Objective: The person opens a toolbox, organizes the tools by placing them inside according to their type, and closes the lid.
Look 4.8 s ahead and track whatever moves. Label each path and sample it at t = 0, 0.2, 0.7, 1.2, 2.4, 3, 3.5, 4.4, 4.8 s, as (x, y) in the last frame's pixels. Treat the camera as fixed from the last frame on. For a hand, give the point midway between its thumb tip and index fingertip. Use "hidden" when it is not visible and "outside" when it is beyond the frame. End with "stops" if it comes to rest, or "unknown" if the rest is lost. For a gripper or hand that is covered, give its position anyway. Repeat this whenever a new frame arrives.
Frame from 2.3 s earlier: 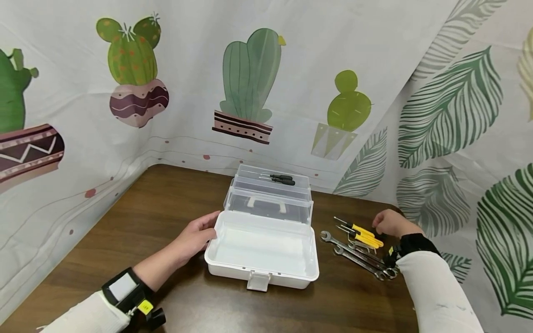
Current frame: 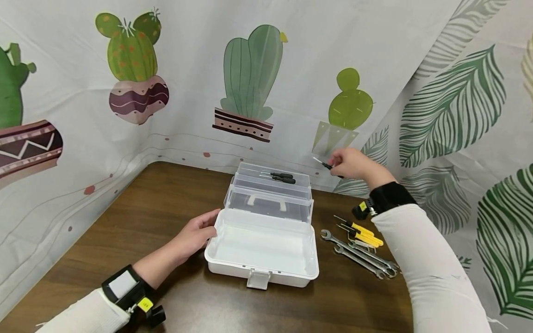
small black screwdriver: (328, 166) (306, 167) (281, 176) stops
right hand: (327, 170) (308, 169) (281, 178) (279, 181) (277, 181) (337, 191) (353, 223) (350, 227) (350, 220)

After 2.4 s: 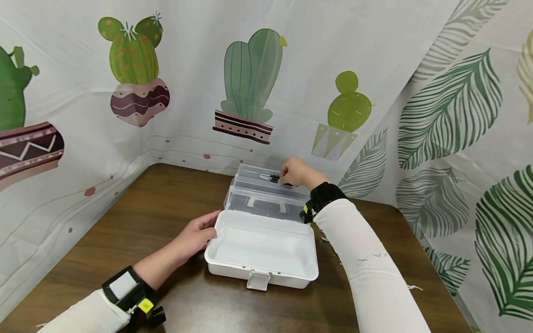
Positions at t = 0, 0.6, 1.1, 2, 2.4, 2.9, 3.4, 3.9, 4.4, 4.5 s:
yellow-handled screwdriver: (351, 226) (351, 226) (351, 226) (352, 225) (352, 218) (340, 184) (303, 176) (278, 185) stops
right hand: (277, 182) (336, 192) (353, 225) (350, 228) (349, 221) (339, 186) (303, 177) (282, 185) stops

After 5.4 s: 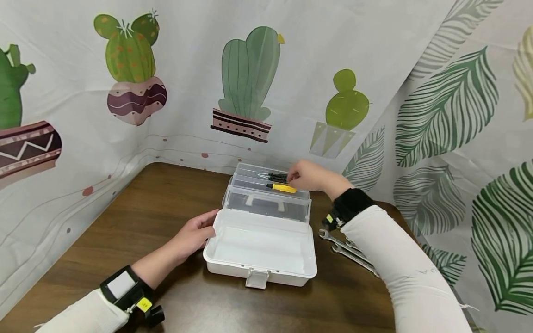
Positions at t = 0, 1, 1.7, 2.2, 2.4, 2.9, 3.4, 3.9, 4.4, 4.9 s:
yellow-handled screwdriver: hidden (364, 235) (363, 232) (363, 227) (361, 219) (348, 196) (321, 177) (286, 182) (277, 188) (277, 190)
right hand: (286, 184) (364, 233) (364, 235) (363, 231) (361, 223) (348, 198) (322, 179) (287, 183) (280, 189) (280, 190)

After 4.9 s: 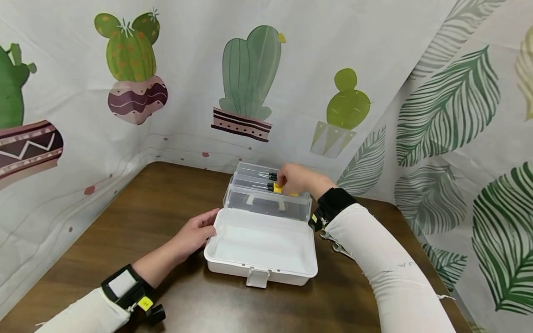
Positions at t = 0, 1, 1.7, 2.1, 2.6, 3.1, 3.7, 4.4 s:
yellow-handled screwdriver: (357, 232) (357, 232) (357, 232) (357, 232) (360, 230) (361, 230) (360, 227) (357, 211)
right hand: (281, 189) (282, 191) (331, 186) (356, 215) (356, 231) (359, 233) (359, 230) (356, 215)

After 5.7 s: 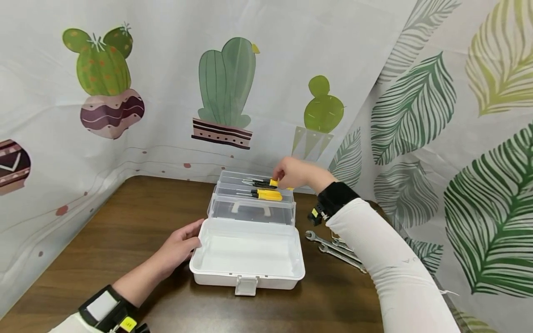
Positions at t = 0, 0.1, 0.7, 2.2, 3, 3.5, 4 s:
yellow-handled screwdriver: (273, 183) (266, 187) (261, 195) stops
right hand: (273, 184) (267, 188) (264, 197) (288, 191) (336, 233) (344, 240) (346, 239)

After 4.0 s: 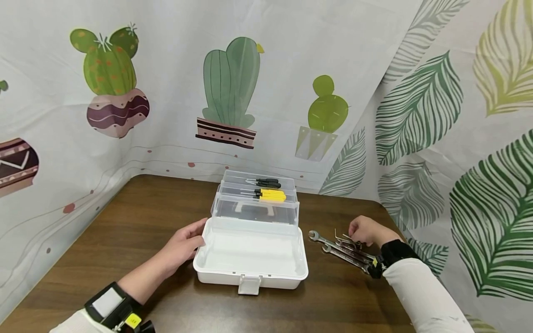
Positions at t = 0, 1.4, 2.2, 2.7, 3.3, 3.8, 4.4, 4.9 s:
small metal hex key: (351, 239) (343, 218) (282, 201) (255, 213) (248, 216) (249, 218) stops
right hand: (350, 239) (342, 220) (283, 203) (261, 210) (256, 218) stops

